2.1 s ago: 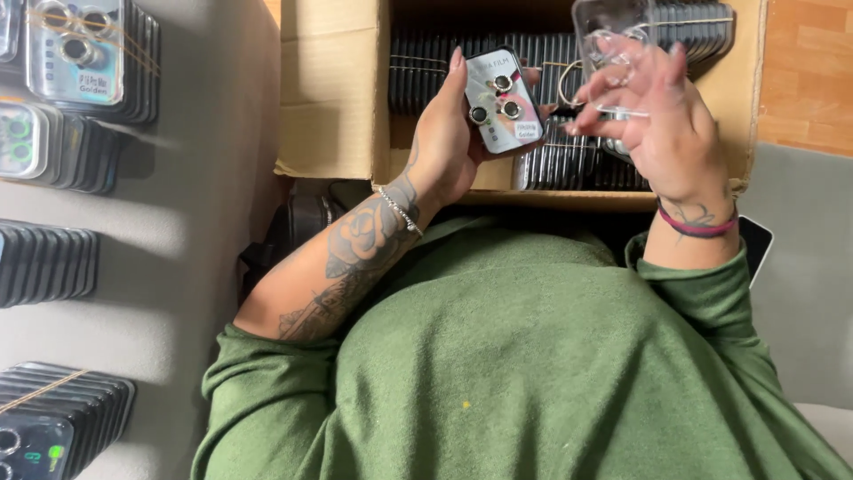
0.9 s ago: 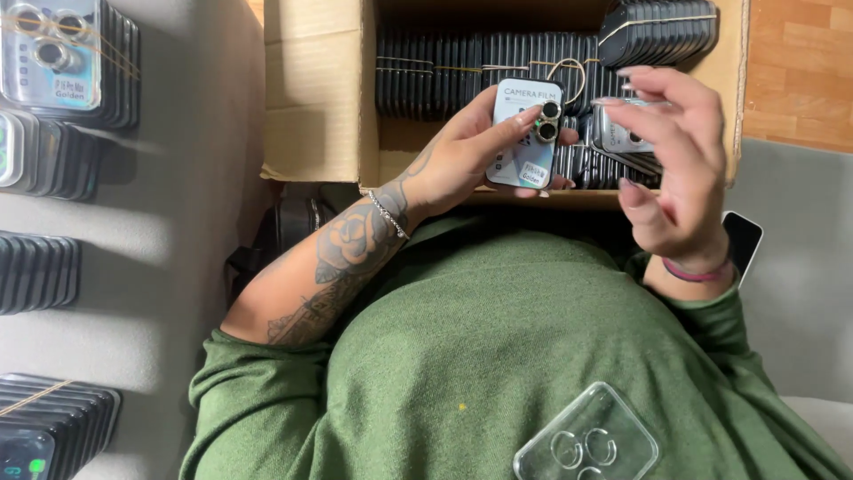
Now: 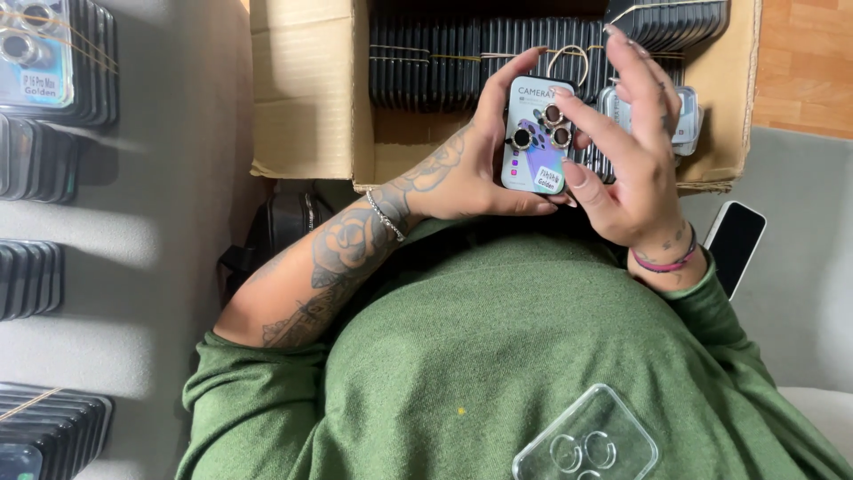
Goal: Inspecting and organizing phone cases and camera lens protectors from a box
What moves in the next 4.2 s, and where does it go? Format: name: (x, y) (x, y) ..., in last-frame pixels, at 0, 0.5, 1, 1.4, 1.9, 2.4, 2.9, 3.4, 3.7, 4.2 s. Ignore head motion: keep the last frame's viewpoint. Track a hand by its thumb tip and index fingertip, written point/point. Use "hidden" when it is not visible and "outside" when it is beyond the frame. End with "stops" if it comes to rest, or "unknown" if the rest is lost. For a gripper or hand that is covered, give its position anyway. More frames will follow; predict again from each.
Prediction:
gold-rimmed lens protector ring: (561, 136) (560, 140) (555, 122) (549, 124) (584, 135) (562, 173) (574, 152) (601, 136) (576, 162) (565, 187)
gold-rimmed lens protector ring: (553, 115) (535, 132) (529, 122) (525, 121) (537, 128) (538, 131) (539, 123) stops
left hand: (551, 207)/(535, 51) (551, 213)/(540, 79) (555, 197)/(526, 65) (553, 195)/(521, 65) (557, 200)/(529, 68) (547, 191)/(527, 69) (558, 193)/(528, 64) (558, 193)/(526, 64) (554, 190)/(526, 68) (549, 181)/(523, 67)
right hand: (567, 168)/(558, 98) (539, 139)/(537, 110) (549, 155)/(558, 105) (543, 140)/(551, 108) (578, 145)/(584, 124) (582, 181)/(556, 145) (825, 105)/(586, 131) outside/(625, 113) (840, 167)/(600, 141) (779, 135)/(577, 168)

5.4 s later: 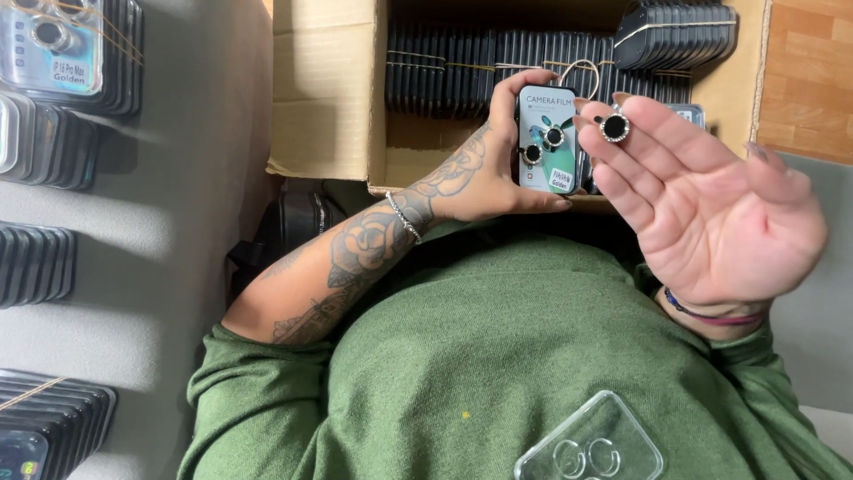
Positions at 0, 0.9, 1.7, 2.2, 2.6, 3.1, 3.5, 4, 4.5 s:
holographic Camera Film card: (546, 140) (530, 82) (560, 77) (561, 83) (563, 89) (560, 95) (561, 97) (557, 89) (568, 116)
black plastic package tray: (548, 140) (531, 82) (563, 76) (564, 82) (564, 89) (562, 95) (562, 97) (560, 88) (569, 114)
gold-rimmed lens protector ring: (614, 128) (596, 118) (552, 147) (489, 166) (489, 173) (488, 175) (488, 175) (488, 173) (489, 181)
gold-rimmed lens protector ring: (533, 153) (502, 86) (531, 85) (526, 90) (529, 93) (527, 103) (527, 107) (509, 152) (511, 162)
gold-rimmed lens protector ring: (554, 136) (514, 56) (538, 47) (533, 52) (534, 53) (532, 56) (535, 58) (536, 57) (547, 69)
left hand: (566, 206)/(550, 78) (436, 59)/(524, 29) (445, 55)/(558, 29) (428, 54)/(558, 28) (433, 58)/(564, 39) (435, 60)/(567, 48) (440, 58)/(571, 47) (440, 66)/(555, 60) (456, 63)/(578, 63)
right hand: (749, 162)/(636, 110) (591, 135)/(601, 99) (541, 157)/(553, 147) (488, 170)/(493, 143) (536, 102)/(573, 26) (521, 104)/(531, 59) (526, 105)/(543, 52) (508, 155)/(539, 93) (535, 81)/(554, 10)

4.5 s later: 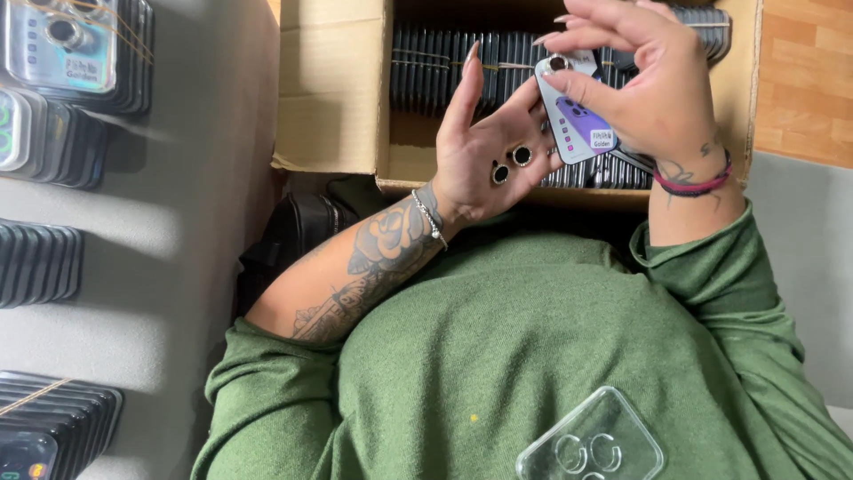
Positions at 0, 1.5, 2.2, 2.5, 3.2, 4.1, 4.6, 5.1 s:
holographic Camera Film card: (577, 109) (564, 73) (566, 56) (565, 60) (550, 51) (565, 71) stops
black plastic package tray: (578, 108) (565, 71) (566, 58) (566, 57) (552, 48) (568, 67) stops
gold-rimmed lens protector ring: (557, 64) (533, 124) (526, 115) stops
left hand: (469, 58)/(586, 59) (459, 53)/(575, 50) (458, 51)/(568, 42) (463, 56)/(570, 41) (470, 55)/(567, 43) (512, 65)/(552, 49) (515, 66)/(563, 58) (518, 68)/(559, 57)
right hand: (546, 75)/(564, 6) (563, 136)/(653, 4) (571, 117)/(571, 32) (571, 100)/(570, 50) (582, 76)/(568, 45) (583, 100)/(576, 66) (589, 132)/(590, 73) (566, 99)/(578, 49)

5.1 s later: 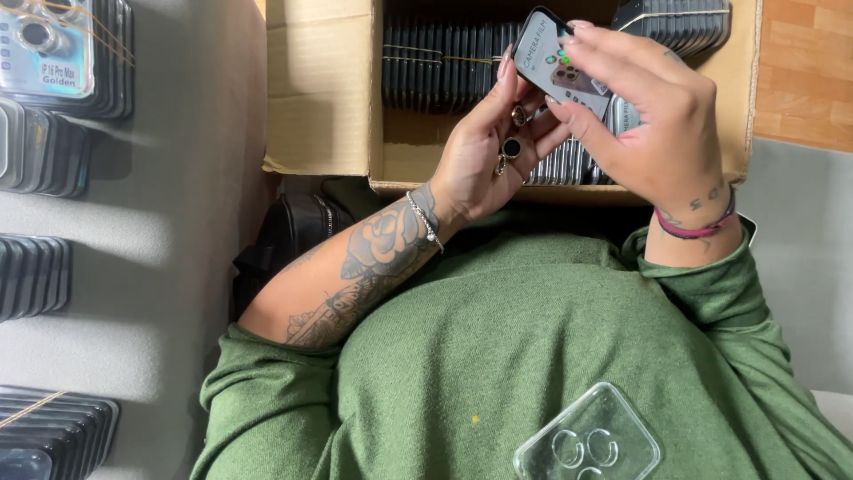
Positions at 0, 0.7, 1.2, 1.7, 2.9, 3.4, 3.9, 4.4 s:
holographic Camera Film card: (560, 67) (564, 61) (548, 57) (536, 51) hidden (572, 107) (580, 115) (579, 113)
black plastic package tray: (561, 64) (565, 58) (549, 54) (537, 49) (553, 84) (606, 72) (623, 69) (623, 61)
left hand: (507, 66)/(549, 54) (517, 76)/(541, 49) (510, 72)/(534, 47) (506, 70)/(523, 41) (515, 66)/(538, 37) (528, 73)/(551, 50) (535, 87)/(564, 56) (534, 87)/(561, 53)
right hand: (557, 98)/(567, 47) (540, 84)/(559, 18) (528, 60)/(527, 18) (552, 49)/(531, 22) (565, 130)/(519, 148) (590, 99)/(662, 70) (601, 100)/(664, 65) (632, 129)/(622, 81)

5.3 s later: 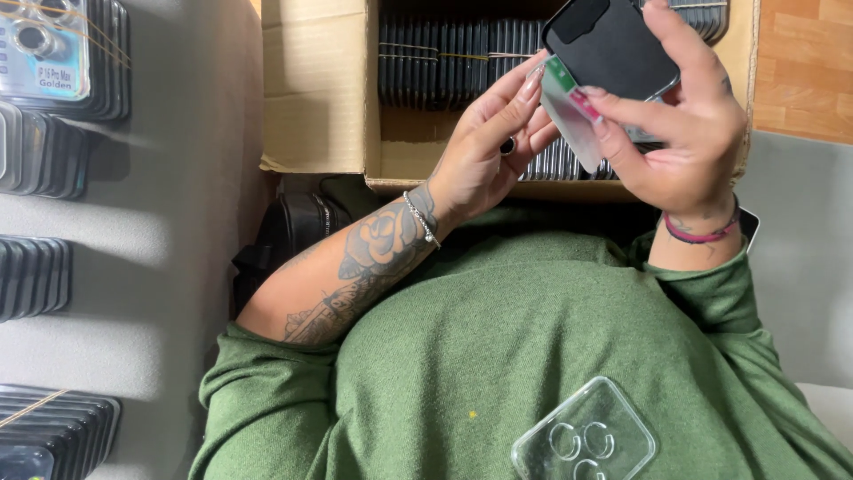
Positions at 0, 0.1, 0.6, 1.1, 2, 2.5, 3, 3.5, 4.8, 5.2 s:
holographic Camera Film card: (570, 123) (576, 115) (578, 113) (571, 100) (537, 130) (546, 135) (542, 150) (542, 140) (537, 157) (540, 155)
black plastic package tray: (610, 51) (621, 41) (612, 78) (607, 54) (677, 118) (619, 78) (557, 86) stops
green and pink wipes packet: (573, 91) (595, 73) (628, 36) (642, 25) (729, 69) (640, 30) (585, 26) (554, 196) (577, 105) (568, 84)
left hand: (533, 95)/(547, 54) (536, 97)/(559, 52) (536, 89)/(561, 49) (518, 72)/(558, 39) (494, 62)/(562, 55) (486, 56)/(567, 60) (467, 60)/(557, 62) (472, 59)/(553, 72) (478, 62)/(555, 67) (496, 75)/(531, 62)
right hand: (603, 106)/(592, 91) (613, 95)/(610, 76) (633, 79)/(629, 82) (629, 72)/(631, 63) (711, 120)/(717, 93) (642, 58)/(650, 49) (600, 61)/(600, 64) (600, 195)/(604, 184) (653, 81)/(632, 91) (624, 63)/(616, 66)

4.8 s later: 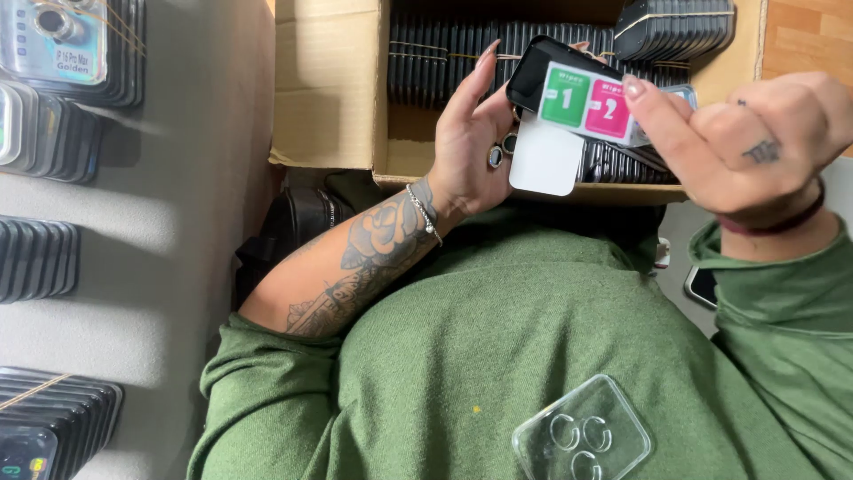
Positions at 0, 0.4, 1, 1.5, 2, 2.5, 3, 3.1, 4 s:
holographic Camera Film card: (545, 155) (547, 153) (547, 151) (558, 158) (657, 160) (585, 83) (572, 91) stops
green and pink wipes packet: (588, 103) (579, 82) (563, 88) (560, 88) (564, 86) (569, 120) hidden hidden hidden
left hand: (490, 59)/(565, 66) (507, 73)/(541, 61) (495, 63)/(558, 77) (496, 58)/(564, 79) (497, 58)/(564, 71) (498, 61)/(566, 65) (497, 64)/(570, 73) (498, 62)/(567, 71) (500, 63)/(567, 66)
right hand: (663, 80)/(642, 91) (635, 63)/(627, 66) (606, 124)/(609, 107) (571, 183)/(554, 177) (704, 159)/(794, 138) (597, 126)/(619, 77) (588, 140)/(596, 97) (585, 140)/(591, 99) (588, 118)/(585, 90)

